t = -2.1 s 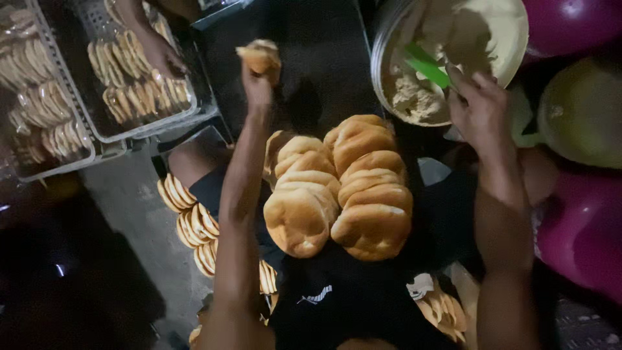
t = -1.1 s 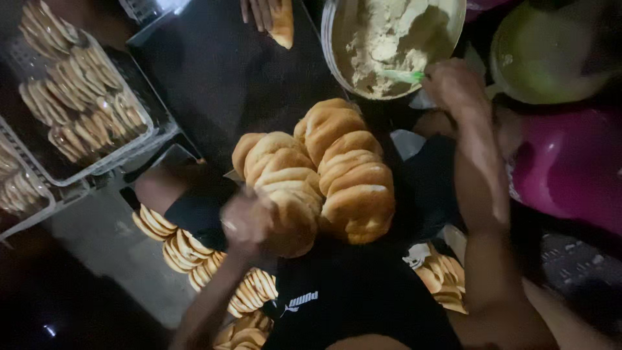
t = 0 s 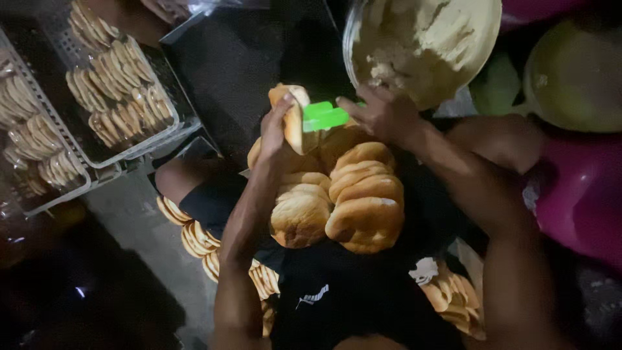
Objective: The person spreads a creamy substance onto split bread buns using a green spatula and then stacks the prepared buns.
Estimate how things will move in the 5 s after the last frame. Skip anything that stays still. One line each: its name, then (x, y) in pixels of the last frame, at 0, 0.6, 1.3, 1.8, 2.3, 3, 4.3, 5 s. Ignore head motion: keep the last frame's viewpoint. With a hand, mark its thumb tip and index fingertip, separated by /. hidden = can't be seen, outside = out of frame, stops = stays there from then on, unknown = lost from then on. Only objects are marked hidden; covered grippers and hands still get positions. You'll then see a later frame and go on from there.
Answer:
green spatula: (327, 116) (375, 58) (379, 46) (398, 88) (356, 105) (317, 102) (388, 67) (387, 90)
split bread bun: (292, 117) (250, 66) (285, 7) (276, 35) hidden hidden hidden hidden
split bread bun: (298, 222) (298, 222) (298, 222) (267, 201) (285, 142) (280, 104) (273, 37) (273, 37)
split bread bun: hidden hidden hidden hidden (282, 215) (282, 215) (287, 207) (255, 206)
left hand: (287, 95)/(301, 97) (255, 74)/(251, 59) (299, 38)/(284, 28) (302, 228)/(291, 199) (278, 128)/(289, 121) (278, 96)/(290, 93) (280, 190)/(274, 171) (256, 193)/(246, 164)
right hand: (353, 115)/(340, 100) (402, 76)/(398, 53) (408, 60)/(406, 39) (412, 93)/(412, 85) (370, 116)/(368, 103) (343, 104)/(331, 89) (404, 81)/(403, 66) (395, 101)/(399, 87)

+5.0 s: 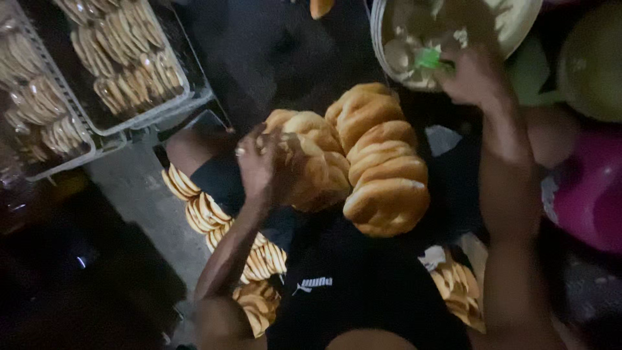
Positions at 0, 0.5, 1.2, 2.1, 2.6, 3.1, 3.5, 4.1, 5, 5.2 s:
green spatula: (428, 59) (393, 73) (355, 79) (414, 18) (413, 39) (413, 39) (372, 66) (352, 77) (403, 11) (423, 23)
split bread bun: (296, 170) (291, 102) (315, 76) outside outside outside hidden hidden hidden hidden
split bread bun: hidden (321, 179) (321, 179) (321, 179) (311, 169) (292, 135) (316, 91) (308, 66) outside outside
left hand: (285, 162)/(276, 131) (293, 106)/(290, 88) (314, 74)/(318, 66) (313, 9)/(308, 14) (295, 180)/(299, 164) (318, 153)/(283, 106) (307, 91)/(321, 84) (299, 70)/(314, 68) (293, 18)/(287, 10) (294, 68)/(283, 52)
right hand: (436, 72)/(441, 57) (413, 80)/(412, 70) (380, 81)/(371, 60) (448, 32)/(449, 9) (425, 57)/(428, 48) (417, 52)/(428, 44) (387, 75)/(386, 63) (375, 77)/(368, 59) (430, 29)/outside (436, 38)/(444, 26)

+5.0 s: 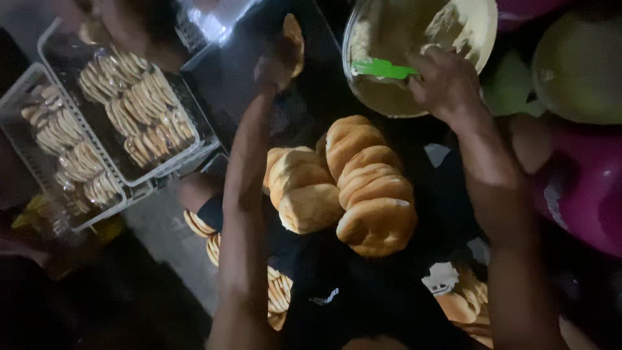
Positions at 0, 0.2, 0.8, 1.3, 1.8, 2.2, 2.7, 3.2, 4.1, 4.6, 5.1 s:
green spatula: (384, 69) (406, 75) (403, 120) (360, 129) (338, 153) (337, 142) (368, 103) (380, 80) (396, 115) (386, 112) (323, 161)
split bread bun: (293, 44) (285, 66) (285, 66) (285, 66) hidden hidden hidden hidden hidden hidden hidden
split bread bun: (310, 208) (310, 208) (283, 203) (299, 156) (294, 161) (283, 156) (263, 118) (294, 89) (280, 75) stops
split bread bun: hidden hidden hidden (314, 219) (314, 219) (314, 219) (314, 219) (314, 219) (290, 201) (271, 161) (296, 158)
left hand: (292, 75)/(287, 69) (294, 120)/(284, 108) (300, 210)/(288, 175) (285, 144)/(299, 131) (296, 138)/(312, 130) (300, 146)/(308, 137) (266, 117)/(268, 105) (300, 89)/(298, 75) (284, 210)/(270, 186) (292, 169)/(285, 147) (278, 132)/(302, 134)
right hand: (411, 82)/(411, 54) (419, 87)/(425, 76) (411, 125)/(424, 123) (378, 134)/(374, 123) (361, 151)/(352, 137) (365, 143)/(355, 126) (393, 111)/(392, 100) (411, 94)/(407, 75) (408, 120)/(413, 112) (399, 122)/(403, 111) (344, 152)/(334, 141)

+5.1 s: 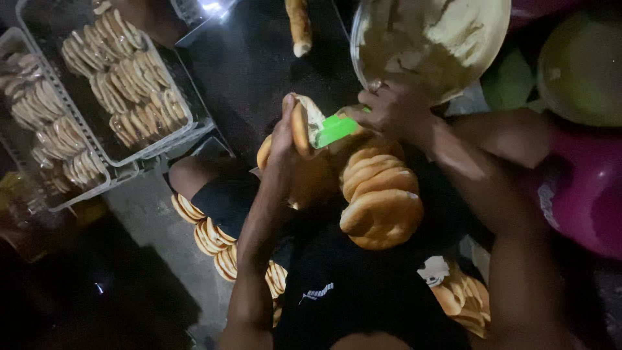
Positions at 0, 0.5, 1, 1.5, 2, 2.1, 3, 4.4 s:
green spatula: (336, 128) (356, 99) (390, 53) (420, 78) (407, 92) (405, 86) (341, 122) (412, 79)
split bread bun: (307, 125) (295, 97) (293, 83) (297, 28) (297, 28) (297, 28) (297, 28) hidden
split bread bun: (311, 182) (311, 182) (311, 182) (308, 169) (297, 171) (298, 180) (295, 118) (292, 33)
split bread bun: hidden hidden hidden hidden hidden hidden (305, 183) (296, 173)
left hand: (288, 100)/(311, 105) (283, 96)/(292, 97) (302, 76)/(291, 56) (317, 156)/(313, 130) (322, 192)/(322, 153) (320, 204)/(319, 154) (289, 112)/(300, 103) (309, 181)/(294, 155)
right hand: (357, 120)/(349, 108) (378, 103)/(372, 92) (419, 65)/(419, 45) (438, 89)/(441, 86) (416, 96)/(424, 92) (416, 94)/(424, 85) (365, 126)/(357, 104) (433, 92)/(432, 89)

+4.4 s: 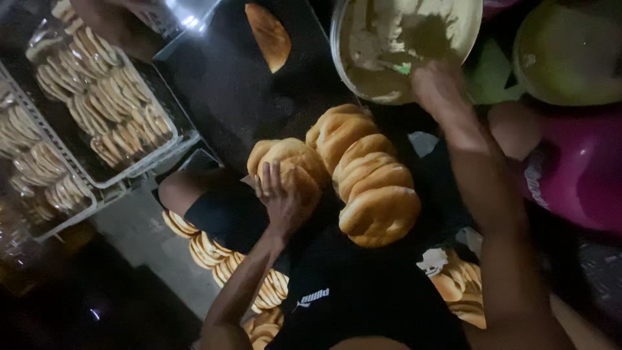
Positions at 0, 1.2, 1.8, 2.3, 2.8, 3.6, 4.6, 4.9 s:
green spatula: (398, 67) (329, 137) (357, 75) (368, 55) (397, 58) (321, 119) (353, 70) (360, 61)
split bread bun: (293, 179) (298, 148) (234, 99) (254, 73) (245, 37) (245, 37) hidden hidden
split bread bun: hidden hidden (293, 160) (293, 160) (289, 161) (307, 139) (261, 93) (246, 69)
left hand: (306, 182)/(288, 159) (277, 126)/(299, 122) (243, 100)/(238, 87) (258, 63)/(251, 69) (307, 162)/(295, 115) (280, 111)/(304, 108) (272, 91)/(269, 80) (248, 71)/(238, 66)
right hand: (421, 78)/(419, 75) (350, 135)/(338, 122) (385, 84)/(379, 69) (397, 67)/(393, 44) (409, 77)/(408, 71) (350, 120)/(343, 106) (383, 75)/(379, 57) (386, 71)/(384, 46)

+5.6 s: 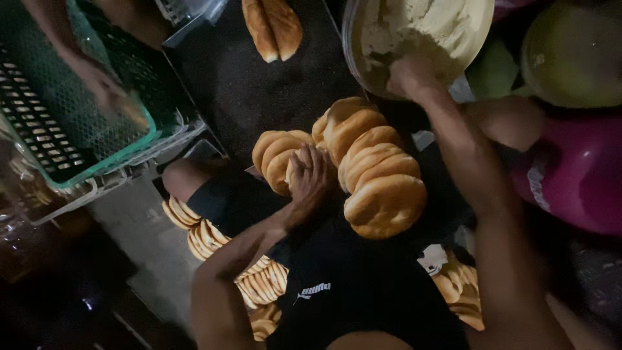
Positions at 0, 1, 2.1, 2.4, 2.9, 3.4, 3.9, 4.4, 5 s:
green spatula: hidden (340, 105) (376, 63) (403, 54) (395, 69) (336, 129) (333, 131) (364, 72) (401, 55)
split bread bun: (305, 173) (308, 102) (271, 39) (267, 30) stops
split bread bun: hidden (301, 171) (301, 171) (295, 164) (313, 163) (303, 133) (284, 106) (278, 93) (246, 55)
left hand: (327, 172)/(321, 148) (300, 108)/(313, 99) (281, 77)/(272, 68) (303, 168)/(288, 139) (317, 175)/(309, 147) (283, 111)/(310, 108) (280, 103)/(294, 92) (288, 99)/(283, 85) (296, 154)/(281, 130)
right hand: (393, 83)/(403, 80) (359, 106)/(353, 91) (397, 72)/(399, 53) (412, 71)/(413, 58) (411, 81)/(406, 67) (355, 125)/(342, 112) (358, 124)/(349, 109) (392, 74)/(387, 56) (415, 69)/(415, 63)

